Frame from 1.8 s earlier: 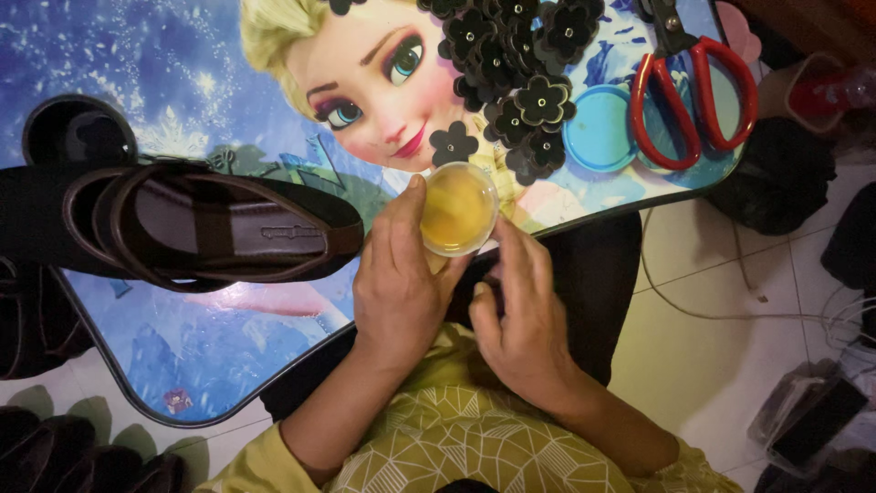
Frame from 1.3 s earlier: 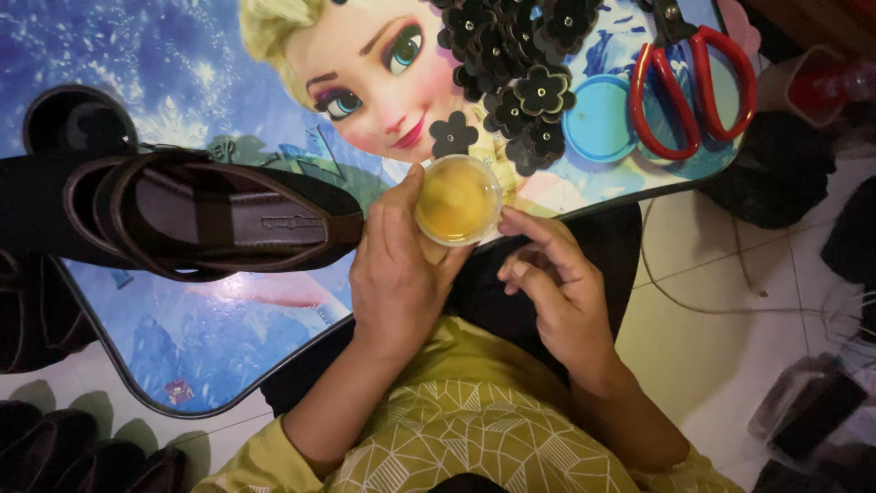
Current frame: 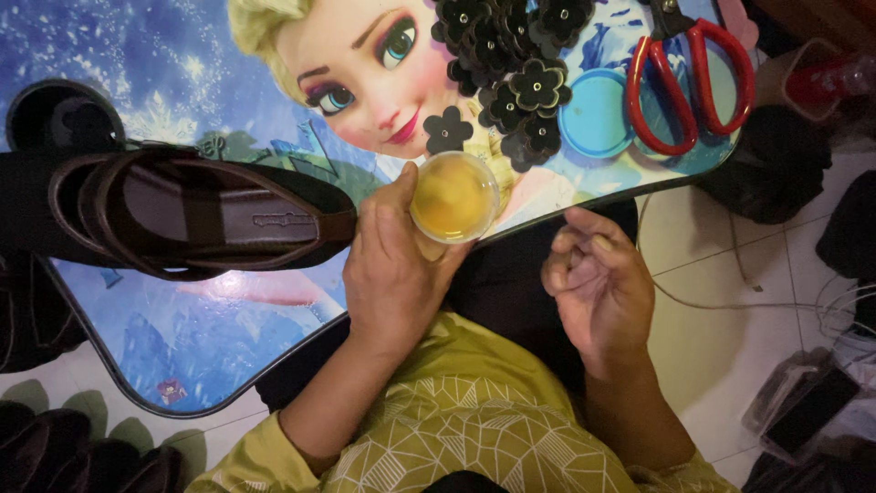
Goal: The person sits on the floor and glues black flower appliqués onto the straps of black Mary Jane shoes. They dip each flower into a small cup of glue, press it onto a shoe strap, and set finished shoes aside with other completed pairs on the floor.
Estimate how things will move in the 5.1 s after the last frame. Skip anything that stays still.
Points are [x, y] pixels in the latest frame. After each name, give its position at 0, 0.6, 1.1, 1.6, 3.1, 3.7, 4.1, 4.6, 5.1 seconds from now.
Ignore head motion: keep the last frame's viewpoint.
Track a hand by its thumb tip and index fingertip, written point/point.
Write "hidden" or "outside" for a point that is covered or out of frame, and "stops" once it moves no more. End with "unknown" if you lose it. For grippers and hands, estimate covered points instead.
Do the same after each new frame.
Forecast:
small clear cup of yellow glue: [453, 197] [457, 195] [458, 182] [465, 177] stops
black flower appliqué: hidden outside outside outside [424, 37] [453, 214] [432, 270] [412, 267] [417, 254]
left hand: [465, 236]/[405, 166] [464, 245]/[394, 149] [466, 232]/[384, 139] [471, 238]/[386, 153] [459, 253]/[406, 180] [432, 233]/[432, 201] [405, 281]/[403, 260] [398, 284]/[389, 240] [395, 277]/[387, 226]
right hand: [605, 241]/[576, 214] [661, 219]/[652, 163] [603, 179]/[621, 113] [481, 70]/outside [426, 2]/outside [588, 159]/outside [480, 252]/[496, 187] [436, 252]/[442, 192] [449, 277]/[484, 224]

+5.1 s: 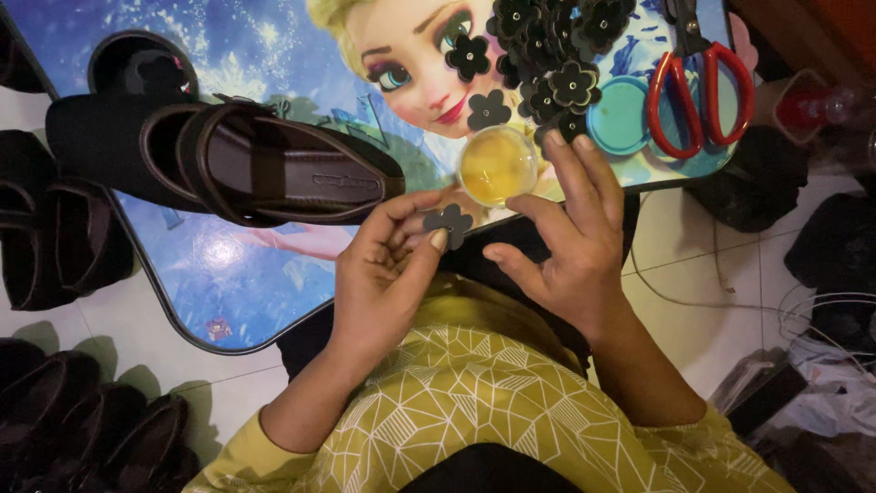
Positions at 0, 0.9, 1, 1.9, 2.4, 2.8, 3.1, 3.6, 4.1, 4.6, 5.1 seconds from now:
black Mary Jane shoe with brown trim: [226, 159] [226, 159] [226, 159] [226, 159] [226, 159] [226, 159] [226, 159] [226, 159] [228, 218] [211, 223] [216, 218]
black flower appliqué: [448, 226] [477, 235] [481, 237] [477, 236] [476, 238] [457, 241] [430, 261] [387, 204] [326, 233] [315, 229] [302, 227]
left hand: [439, 240]/[436, 197] [454, 237]/[449, 179] [455, 240]/[451, 181] [446, 239]/[433, 175] [442, 239]/[428, 174] [416, 247]/[403, 177] [372, 272]/[364, 193] [215, 235]/[141, 169] [255, 276]/[216, 258] [262, 293]/[212, 255] [245, 260]/[215, 249]
right hand: [484, 244]/[517, 202] [526, 262]/[496, 231] [528, 259]/[497, 228] [520, 267]/[488, 244] [509, 275]/[477, 250] [509, 286]/[486, 262] [450, 264]/[443, 252] [381, 226]/[399, 127] [313, 248]/[287, 140] [298, 238]/[281, 140] [289, 233]/[270, 132]

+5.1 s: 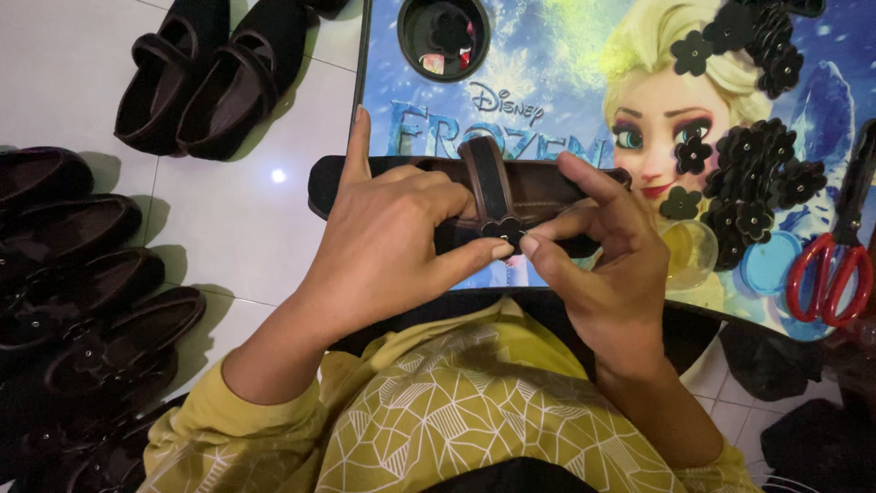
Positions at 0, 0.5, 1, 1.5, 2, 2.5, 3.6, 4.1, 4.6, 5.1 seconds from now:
black Mary Jane shoe with brown trim: [468, 200] [472, 191] [472, 196] [469, 196] [459, 199] [438, 203] [437, 167] [449, 164] [464, 169] [464, 169]
black flower appliqué: [502, 237] [504, 228] [502, 239] [481, 253] hidden hidden hidden hidden hidden hidden
black flower appliqué: hidden hidden hidden hidden hidden hidden hidden hidden [755, 180] [601, 279]
left hand: [498, 253]/[458, 226] [498, 239]/[463, 222] [498, 248]/[472, 227] [483, 257]/[456, 239] [482, 247]/[440, 252] [439, 259]/[430, 244] [442, 228]/[436, 203] [458, 231]/[439, 201] [557, 282]/[565, 260] [597, 282]/[603, 268]
right hand: [529, 246]/[566, 163] [529, 237]/[572, 153] [527, 249]/[575, 162] [526, 274]/[580, 197] [654, 330]/[703, 271] outside [724, 121]/[765, 26] [748, 148]/[836, 51] [723, 195]/[817, 109] [672, 318]/[730, 281]

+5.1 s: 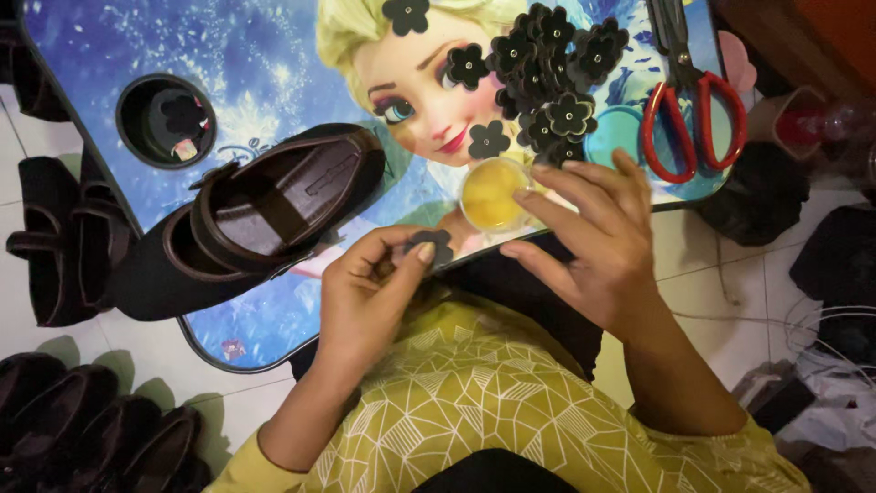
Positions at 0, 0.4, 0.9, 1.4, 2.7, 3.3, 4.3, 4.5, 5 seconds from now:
black Mary Jane shoe with brown trim: [249, 222] [249, 222] [249, 222] [249, 222] [249, 222] [249, 222] [254, 208] [257, 200] [257, 189]
black flower appliqué: hidden hidden hidden hidden [298, 262] [298, 262] [275, 256] [275, 241] [273, 224]
black flower appliqué: [431, 248] [425, 257] [430, 247] [444, 240] [473, 267] [461, 274] [271, 226] [239, 206] [224, 188]
left hand: [425, 253]/[430, 236] [418, 263]/[422, 243] [422, 254]/[428, 233] [431, 251]/[433, 211] [446, 277]/[429, 201] [426, 284]/[418, 210] [168, 221]/[143, 156] [96, 181]/[129, 116] [169, 173]/[107, 83]
right hand: [503, 253]/[521, 197] [472, 262]/[493, 201] [493, 280]/[516, 224] [525, 320]/[520, 271] [518, 287]/[487, 262] [519, 272]/[497, 258] [286, 219]/[255, 115] [244, 198]/[205, 97] [224, 170]/[161, 73]

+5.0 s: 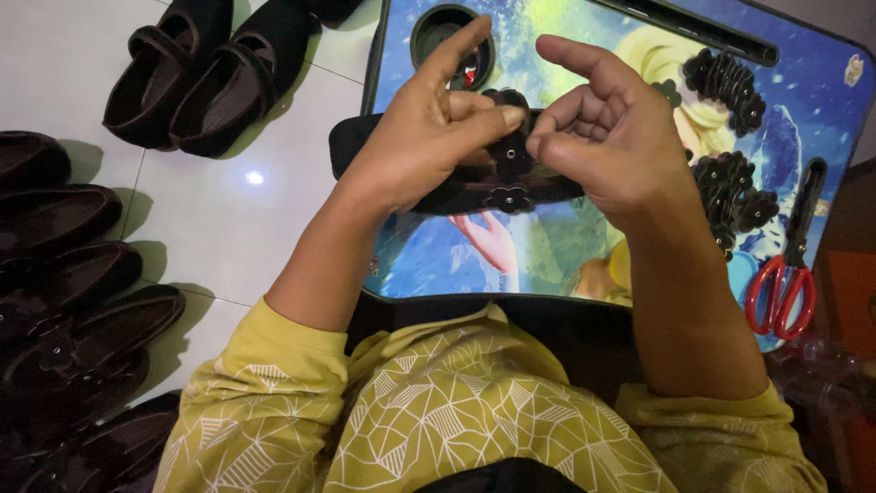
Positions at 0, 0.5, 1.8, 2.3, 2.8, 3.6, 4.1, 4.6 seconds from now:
black Mary Jane shoe with brown trim: [482, 160] [481, 163] [481, 169] [468, 188] [464, 189] [474, 183] stops
black flower appliqué: [509, 200] [509, 198] [494, 223] [474, 246] [469, 246] [460, 245] [476, 245] [495, 244]
black flower appliqué: [512, 153] [513, 160] [488, 195] [469, 230] [446, 228] [455, 222] [486, 220] [486, 220]
black flower appliqué: [665, 95] [665, 95] [665, 95] [665, 95] [662, 109] [654, 154] [675, 168] [542, 302]
left hand: [510, 121]/[483, 20] [501, 149]/[485, 14] [488, 208]/[472, 74] [457, 233]/[439, 107] [444, 237]/[421, 113] [457, 227]/[422, 105] [476, 225]/[469, 180] [559, 299]/[560, 292]
right hand: [542, 144]/[545, 47] [536, 143]/[547, 46] [763, 288]/[854, 260] [841, 319]/outside [668, 133]/[716, 30] [692, 177]/[753, 96] [685, 187]/[756, 115] [635, 332]/[679, 307]

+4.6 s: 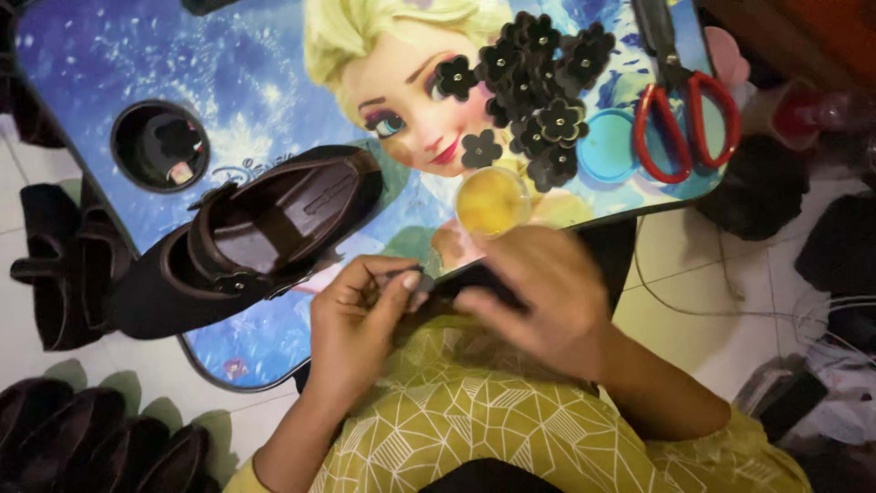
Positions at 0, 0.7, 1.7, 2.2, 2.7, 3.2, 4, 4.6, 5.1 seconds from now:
black Mary Jane shoe with brown trim: [246, 244] [246, 244] [246, 244] [246, 244] [246, 244] [246, 244] [238, 240] [270, 270] [275, 269]
black flower appliqué: [239, 283] [239, 283] [239, 283] [239, 283] [239, 283] [239, 283] [265, 271] hidden hidden
black flower appliqué: [415, 283] [396, 266] [460, 255] [455, 263] [437, 271] [375, 319] [309, 248] [338, 278] [329, 293]
left hand: [410, 281]/[415, 270] [385, 262]/[389, 245] [432, 269]/[409, 199] [421, 279]/[383, 202] [397, 288]/[358, 212] [321, 339]/[291, 257] [193, 233]/[159, 186] [248, 309]/[220, 257] [292, 319]/[230, 261]
right hand: [466, 284]/[475, 243] [469, 256]/[490, 207] [485, 281]/[461, 256] [481, 293]/[449, 274] [462, 307]/[429, 288] [385, 319]/[371, 314] [303, 254]/[260, 165] [331, 296]/[320, 207] [328, 306]/[316, 221]

